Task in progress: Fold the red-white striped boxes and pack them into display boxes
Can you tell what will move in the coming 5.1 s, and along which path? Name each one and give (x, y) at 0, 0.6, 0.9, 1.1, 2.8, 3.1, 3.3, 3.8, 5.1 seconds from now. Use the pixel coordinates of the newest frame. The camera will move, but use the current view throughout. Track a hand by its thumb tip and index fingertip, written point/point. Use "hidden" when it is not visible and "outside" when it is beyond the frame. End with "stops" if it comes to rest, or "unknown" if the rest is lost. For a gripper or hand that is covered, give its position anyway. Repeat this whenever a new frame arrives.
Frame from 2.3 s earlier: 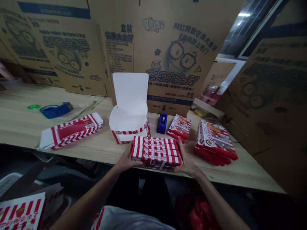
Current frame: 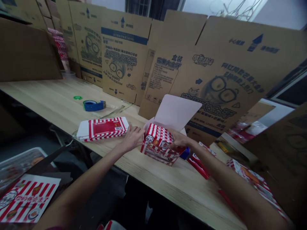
stack of red-white striped snack packs: (254, 183) (254, 183) (254, 183) (254, 183) (256, 208) (222, 212) (208, 200) (212, 196) (209, 191)
left hand: (143, 142)/(145, 133) (147, 148)/(149, 131) (148, 149)/(149, 129) (152, 150)/(151, 129) (182, 193)/(180, 181) (189, 189)/(183, 168) (186, 207)/(179, 169) unknown
right hand: (169, 148)/(162, 129) (162, 147)/(165, 134) (164, 146)/(165, 132) (166, 144)/(168, 130) outside/(278, 227) unknown

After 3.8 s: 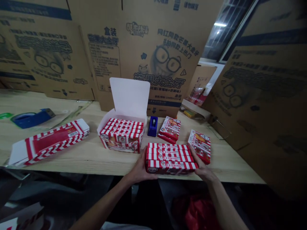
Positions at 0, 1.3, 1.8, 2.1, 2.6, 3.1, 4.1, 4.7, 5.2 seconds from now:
stack of red-white striped snack packs: (122, 130) (122, 130) (122, 130) (122, 130) (126, 132) (122, 136) stops
stack of red-white striped snack packs: (170, 158) (170, 155) (168, 156) (168, 164) (133, 98) (129, 113) stops
right hand: (198, 166)/(187, 145) (204, 146)/(187, 141) (180, 170)/(168, 141) (183, 172)/(171, 145) (142, 108)/(145, 83) (131, 109)/(128, 102) (131, 113)/(124, 103) stops

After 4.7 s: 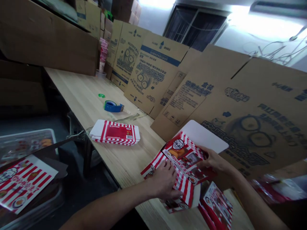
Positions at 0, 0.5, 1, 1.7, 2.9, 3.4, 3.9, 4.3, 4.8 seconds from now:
stack of red-white striped snack packs: (174, 180) (173, 181) (172, 179) (173, 178) (173, 177) (179, 184) stops
stack of red-white striped snack packs: (187, 158) (188, 158) (187, 158) (191, 159) (188, 164) (188, 166) (191, 168) (193, 171) (192, 165)
red-white striped display box with lid: (176, 183) (176, 183) (175, 182) (176, 183) (172, 179) (179, 182) (173, 182) (170, 182) (170, 181)
left hand: (184, 195)/(174, 172) (184, 195)/(174, 173) (184, 195)/(174, 173) (183, 194)/(175, 173) (179, 189)/(176, 171) (179, 161)/(174, 156) unknown
right hand: (198, 165)/(189, 147) (200, 165)/(189, 148) (200, 165)/(189, 148) (199, 165)/(192, 148) (174, 156)/(173, 148) (171, 157)/(172, 149) (171, 158)/(173, 150) (171, 162)/(171, 151) (169, 162)/(171, 151)

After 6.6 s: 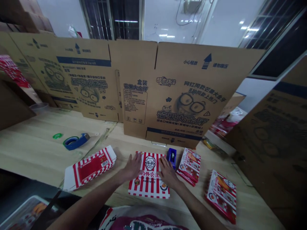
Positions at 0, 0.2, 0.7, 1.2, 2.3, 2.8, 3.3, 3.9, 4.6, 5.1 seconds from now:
left hand: (142, 171)/(144, 158) (141, 178)/(147, 167) (143, 190)/(147, 172) (143, 184)/(147, 173) (140, 194)/(145, 178) (139, 193)/(143, 178) (142, 195)/(142, 178) (162, 190)/(168, 181) (161, 194)/(165, 193) (141, 192)/(143, 181)
right hand: (158, 172)/(158, 160) (156, 182)/(153, 169) (155, 191)/(153, 175) (155, 185)/(152, 174) (162, 192)/(155, 184) (164, 202)/(161, 184) (163, 195)/(161, 182) (162, 194)/(170, 180) (162, 192)/(168, 179) (161, 193)/(159, 187)

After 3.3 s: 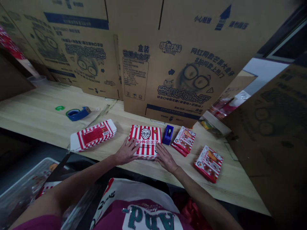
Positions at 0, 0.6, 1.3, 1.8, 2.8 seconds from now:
left hand: (138, 156)/(140, 144) (156, 154)/(163, 148) (155, 157)/(159, 156) (138, 155)/(140, 146) (138, 135)/(140, 133)
right hand: (157, 157)/(156, 147) (156, 157)/(165, 146) (156, 156)/(163, 146) (155, 156)/(154, 150) (156, 134)/(152, 131)

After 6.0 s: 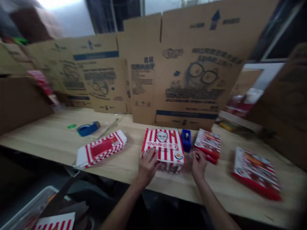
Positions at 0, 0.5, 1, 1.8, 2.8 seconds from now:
right hand: (194, 150)/(193, 153) (173, 163)/(171, 157) (169, 157)/(169, 160) (161, 160)/(161, 155) (163, 154)/(164, 156)

